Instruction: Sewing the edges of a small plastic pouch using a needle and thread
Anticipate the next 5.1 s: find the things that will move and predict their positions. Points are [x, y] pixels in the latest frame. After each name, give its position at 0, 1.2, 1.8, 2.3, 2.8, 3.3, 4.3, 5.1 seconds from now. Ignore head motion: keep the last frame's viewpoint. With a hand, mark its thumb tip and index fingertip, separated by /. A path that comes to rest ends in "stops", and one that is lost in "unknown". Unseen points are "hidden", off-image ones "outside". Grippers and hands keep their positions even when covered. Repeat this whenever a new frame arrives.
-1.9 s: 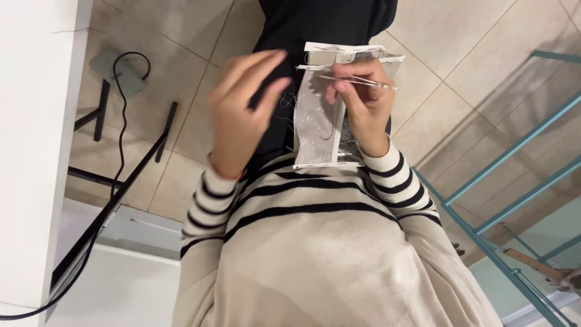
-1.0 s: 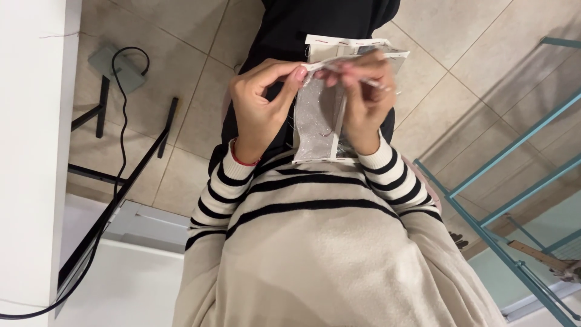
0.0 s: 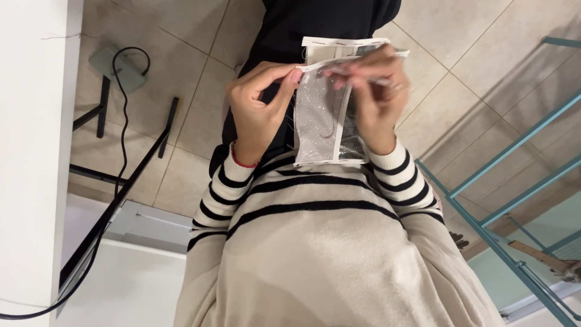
clear plastic pouch with white trim: [340, 104] [346, 103] [345, 102] [344, 99] [345, 99] [345, 101] [339, 103] [331, 94]
metal tweezers: [365, 77] [390, 77] [376, 89] [376, 78] [380, 77] [376, 81] [442, 68] [371, 82]
left hand: [299, 70]/[303, 70] [340, 72]/[333, 52] [332, 61]/[335, 57] [328, 60]/[333, 56] [325, 60]/[329, 59] [323, 60]/[327, 58] [307, 84]/[306, 79] [307, 67]/[316, 54]
right hand: [356, 69]/[356, 69] [376, 68]/[378, 68] [361, 76]/[362, 71] [367, 68]/[365, 65] [364, 65]/[367, 64] [360, 69]/[361, 68] [425, 60]/[428, 56] [346, 73]/[354, 67]

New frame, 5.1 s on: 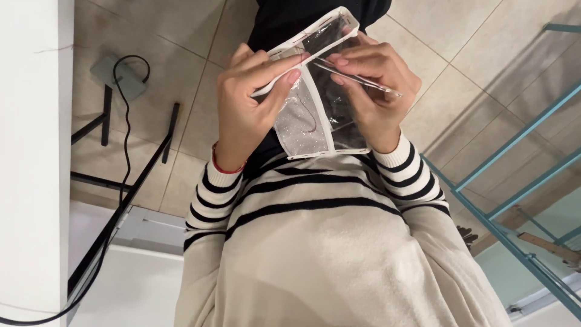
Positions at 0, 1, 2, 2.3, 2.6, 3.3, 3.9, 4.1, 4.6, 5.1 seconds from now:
clear plastic pouch with white trim: [320, 93] [319, 95] [319, 95] [319, 95] [318, 95] [316, 95] [319, 97] [325, 96] [318, 95] [317, 108]
metal tweezers: [360, 79] [367, 80] [373, 78] [375, 76] [370, 84] [390, 74] [375, 80] [381, 77] [376, 69] [380, 71]
piece of red thread: [313, 123] [314, 127] [314, 129] [314, 130] [314, 129] [312, 129] [314, 130] [317, 131] [312, 120] [209, 124]
left hand: [295, 67]/[304, 53] [290, 71]/[298, 59] [288, 73]/[297, 62] [289, 74]/[297, 64] [289, 73]/[297, 64] [289, 90]/[284, 63] [313, 44]/[308, 42] [316, 100]/[314, 99] [298, 101]/[304, 99] outside
right hand: [334, 71]/[341, 65] [345, 69]/[353, 62] [350, 58]/[360, 59] [354, 54]/[362, 58] [349, 66]/[355, 68] [370, 57]/[381, 55] [352, 73]/[361, 67] [356, 71]/[366, 64] [353, 64]/[360, 55] [363, 66]/[370, 58]

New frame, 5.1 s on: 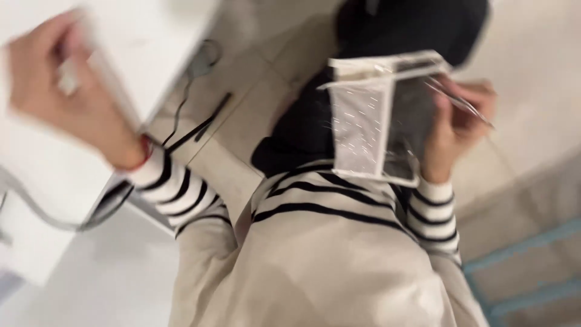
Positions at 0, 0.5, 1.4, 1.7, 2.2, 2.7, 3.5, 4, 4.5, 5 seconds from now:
clear plastic pouch with white trim: [385, 118] [387, 112] [394, 118] [393, 122] [393, 124] [397, 119] [392, 116] [396, 113] stops
metal tweezers: [459, 102] [464, 97] [451, 117] [443, 121] [440, 113] [454, 128] [429, 131] [435, 124] stops
piece of red thread: [296, 95] [137, 23] stops
left hand: [66, 25]/[72, 20] [251, 77]/[245, 54] [394, 75]/[403, 77] [395, 78]/[403, 80] [400, 80]/[404, 84] [401, 84]/[410, 81] [404, 90]/[409, 86] stops
right hand: [445, 92]/[453, 88] [445, 86]/[453, 81] [429, 101]/[443, 102] [420, 105]/[435, 109] [418, 104]/[429, 104] [442, 117]/[449, 115] [417, 107]/[424, 114] [419, 106]/[432, 109] stops

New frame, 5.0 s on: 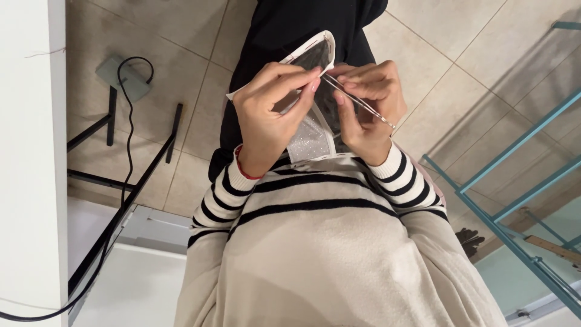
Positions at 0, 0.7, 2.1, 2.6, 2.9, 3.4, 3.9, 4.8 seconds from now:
clear plastic pouch with white trim: [318, 104] [302, 100] [350, 110] [348, 115] [348, 114] [347, 101] [342, 102] [344, 112]
metal tweezers: [360, 102] [380, 152] [397, 151] [394, 150] [391, 134] [377, 112] [350, 101] [362, 126]
left hand: [316, 76]/[318, 72] [271, 82]/[269, 74] [353, 118]/[348, 124] [343, 112]/[340, 120] [344, 110]/[337, 121] [318, 95]/[316, 71] [299, 83]/[302, 79] [312, 97]/[312, 97]
right hand: [338, 90]/[351, 87] [353, 143]/[358, 140] [370, 133]/[380, 132] [368, 133]/[377, 130] [356, 129]/[364, 126] [355, 106]/[357, 98] [324, 96]/[333, 87] [335, 120]/[329, 111]

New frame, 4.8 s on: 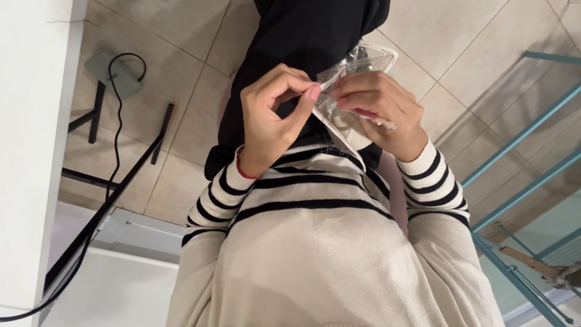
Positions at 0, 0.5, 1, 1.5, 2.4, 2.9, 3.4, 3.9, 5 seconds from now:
clear plastic pouch with white trim: [350, 102] [340, 106] [342, 100] [344, 96] [345, 96] [346, 98] [343, 97] [345, 96] [337, 91]
metal tweezers: [367, 115] [371, 111] [375, 112] [376, 120] [377, 110] [377, 94] [377, 108] [369, 124] [382, 80]
left hand: [319, 86]/[318, 87] [320, 76]/[322, 76] [321, 81]/[323, 78] [327, 83]/[327, 83] [325, 84]/[326, 86] [328, 88]/[329, 88] [322, 81]/[327, 79] [328, 83]/[328, 92] [323, 100]/[320, 80]
right hand: [342, 108]/[335, 101] [343, 103]/[347, 97] [345, 95]/[350, 88] [341, 91]/[346, 95] [351, 100]/[356, 91] [348, 92]/[355, 83] [346, 103]/[350, 95] [350, 116]/[338, 108] [355, 79]/[354, 72]

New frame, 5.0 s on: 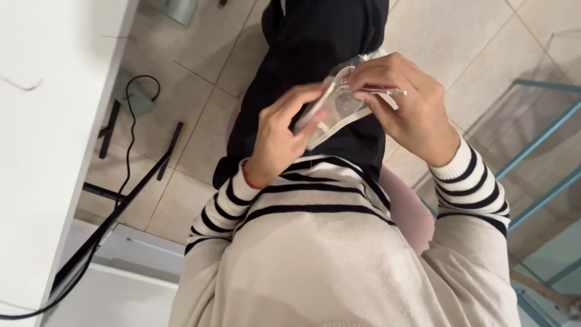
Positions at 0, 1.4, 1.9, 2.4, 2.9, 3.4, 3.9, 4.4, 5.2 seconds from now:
clear plastic pouch with white trim: [340, 102] [298, 100] [324, 105] [323, 104] [325, 105] [324, 104] [334, 107] [342, 94] [342, 92]
dark thread snips: hidden hidden [339, 93] [333, 95] [333, 88] [343, 78] [385, 53] [331, 93] [331, 91]
left hand: [327, 110]/[325, 93] [269, 81]/[266, 74] [314, 86]/[317, 77] [317, 88]/[318, 77] [319, 94]/[318, 78] [311, 91]/[315, 67] [317, 95]/[319, 73] [298, 93]/[292, 69] [298, 87]/[292, 74]

